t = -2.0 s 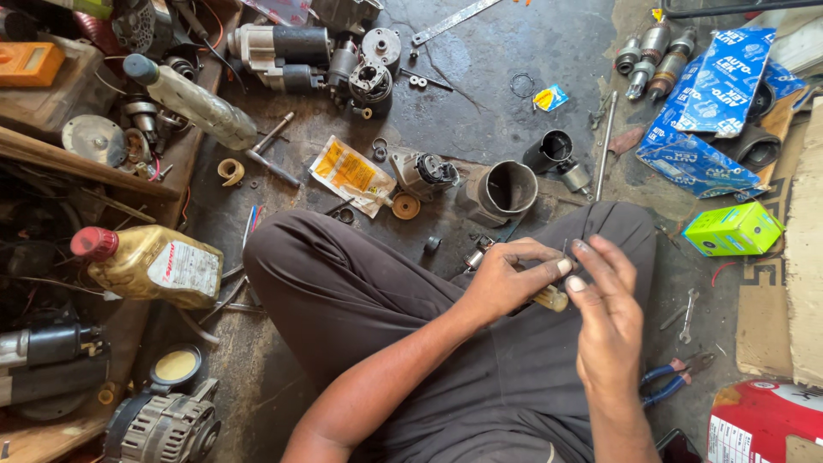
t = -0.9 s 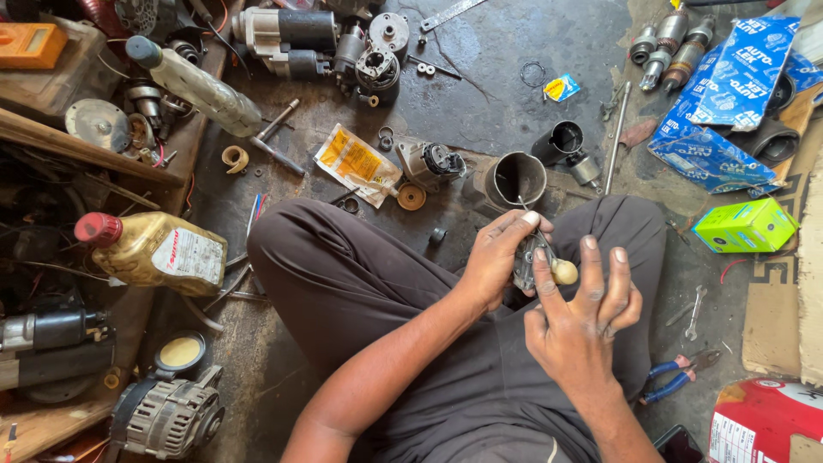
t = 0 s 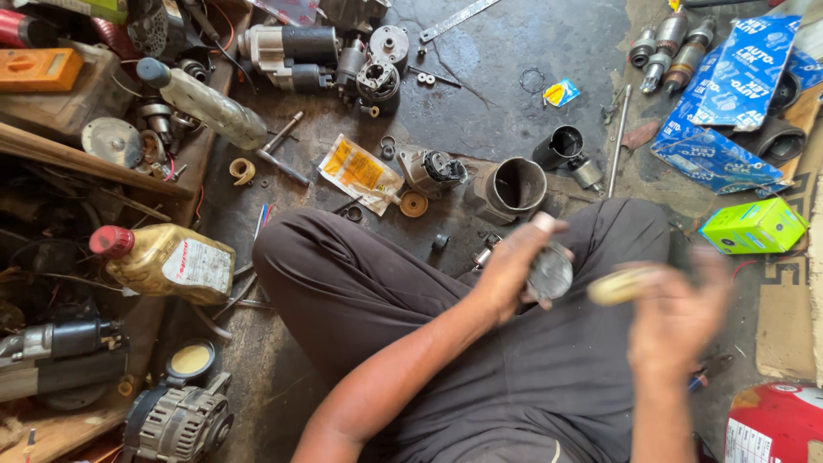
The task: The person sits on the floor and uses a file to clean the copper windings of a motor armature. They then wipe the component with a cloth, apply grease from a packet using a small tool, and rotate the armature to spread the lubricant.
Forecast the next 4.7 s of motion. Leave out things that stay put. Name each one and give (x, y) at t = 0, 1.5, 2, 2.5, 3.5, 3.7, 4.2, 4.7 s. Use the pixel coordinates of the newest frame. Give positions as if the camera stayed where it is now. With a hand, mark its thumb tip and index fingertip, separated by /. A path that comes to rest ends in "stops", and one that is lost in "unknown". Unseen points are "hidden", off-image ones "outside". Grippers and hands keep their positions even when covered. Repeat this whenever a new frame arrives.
grey round motor end cover: (549, 273) (450, 196) (374, 178) (451, 209) (546, 244) (550, 247) (556, 254) (550, 249)
copper-wound motor armature: (486, 252) (477, 238) (459, 238) (529, 221) (571, 276) (570, 279) (551, 281) (536, 274)
small cream-handled tool: (619, 286) (737, 280) stops
left hand: (535, 219)/(559, 228) (426, 167)/(455, 161) (341, 150)/(373, 139) (441, 183)/(463, 178) (548, 238)/(566, 224) (547, 241)/(575, 231) (530, 244)/(555, 194) (568, 289)/(573, 239)
right hand: (654, 283)/(701, 261) (467, 256)/(499, 226) (465, 255)/(488, 215) (507, 245)/(550, 201) (545, 293)/(577, 264) (544, 295)/(575, 263) (549, 293)/(581, 269) (572, 290)/(581, 277)

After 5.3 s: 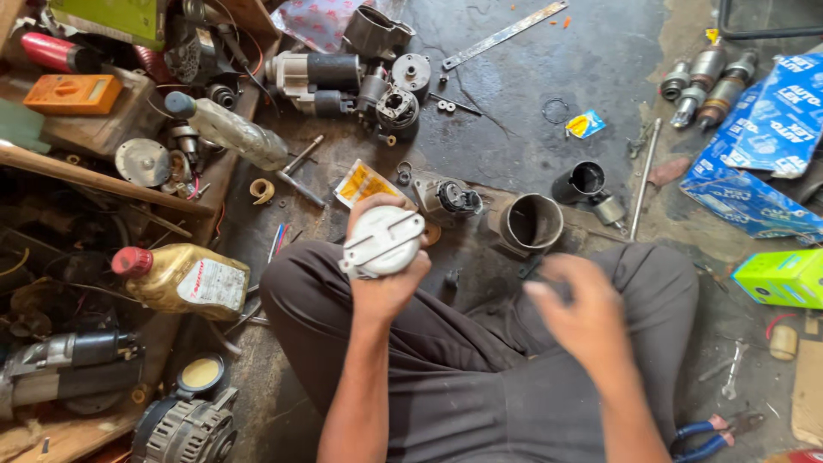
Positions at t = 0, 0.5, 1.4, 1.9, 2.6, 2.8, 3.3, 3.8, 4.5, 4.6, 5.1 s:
grey round motor end cover: (385, 240) (393, 224) (492, 263) (535, 299) (552, 311) (561, 313) (559, 308) (563, 306) (564, 309) (563, 311) (545, 302)
copper-wound motor armature: hidden hidden hidden (507, 302) (525, 312) (529, 312) (536, 312) (543, 312) (547, 315) (540, 316) hidden
starter drive-end housing with gear assembly: (446, 199) (440, 199) (548, 222) (550, 215) stops
left hand: (423, 250)/(398, 202) (422, 234)/(397, 193) (513, 286)/(503, 235) (534, 321)/(530, 269) (544, 331)/(547, 282) (545, 325)/(552, 282) (554, 320)/(552, 283) (554, 327)/(552, 284) (551, 327)/(558, 291) (558, 329)/(563, 295) (553, 347)/(563, 293)
right hand: (539, 285)/(556, 270) (444, 222)/(430, 176) (549, 250)/(552, 176) (534, 340)/(519, 265) (551, 344)/(545, 282) (557, 346)/(560, 281) (549, 341)/(558, 278) (554, 338)/(562, 277) (553, 333)/(566, 282) (543, 332)/(567, 282) (537, 356)/(572, 283)

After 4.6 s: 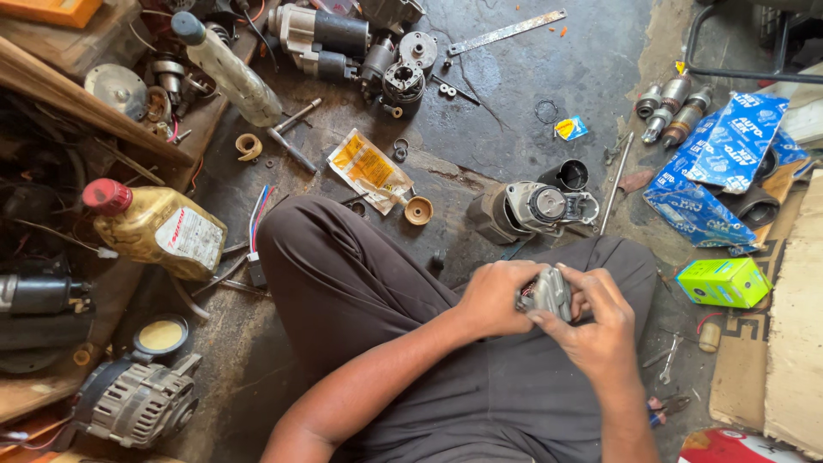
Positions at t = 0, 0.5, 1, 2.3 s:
grey round motor end cover: (550, 295) (540, 281) (558, 304) (559, 300)
left hand: (540, 313)/(551, 280) (538, 326)/(555, 277) (552, 340)/(567, 300) (548, 336)/(568, 269)
right hand: (530, 312)/(559, 267) (528, 329)/(574, 263) (550, 327)/(577, 283) (561, 323)/(569, 289)

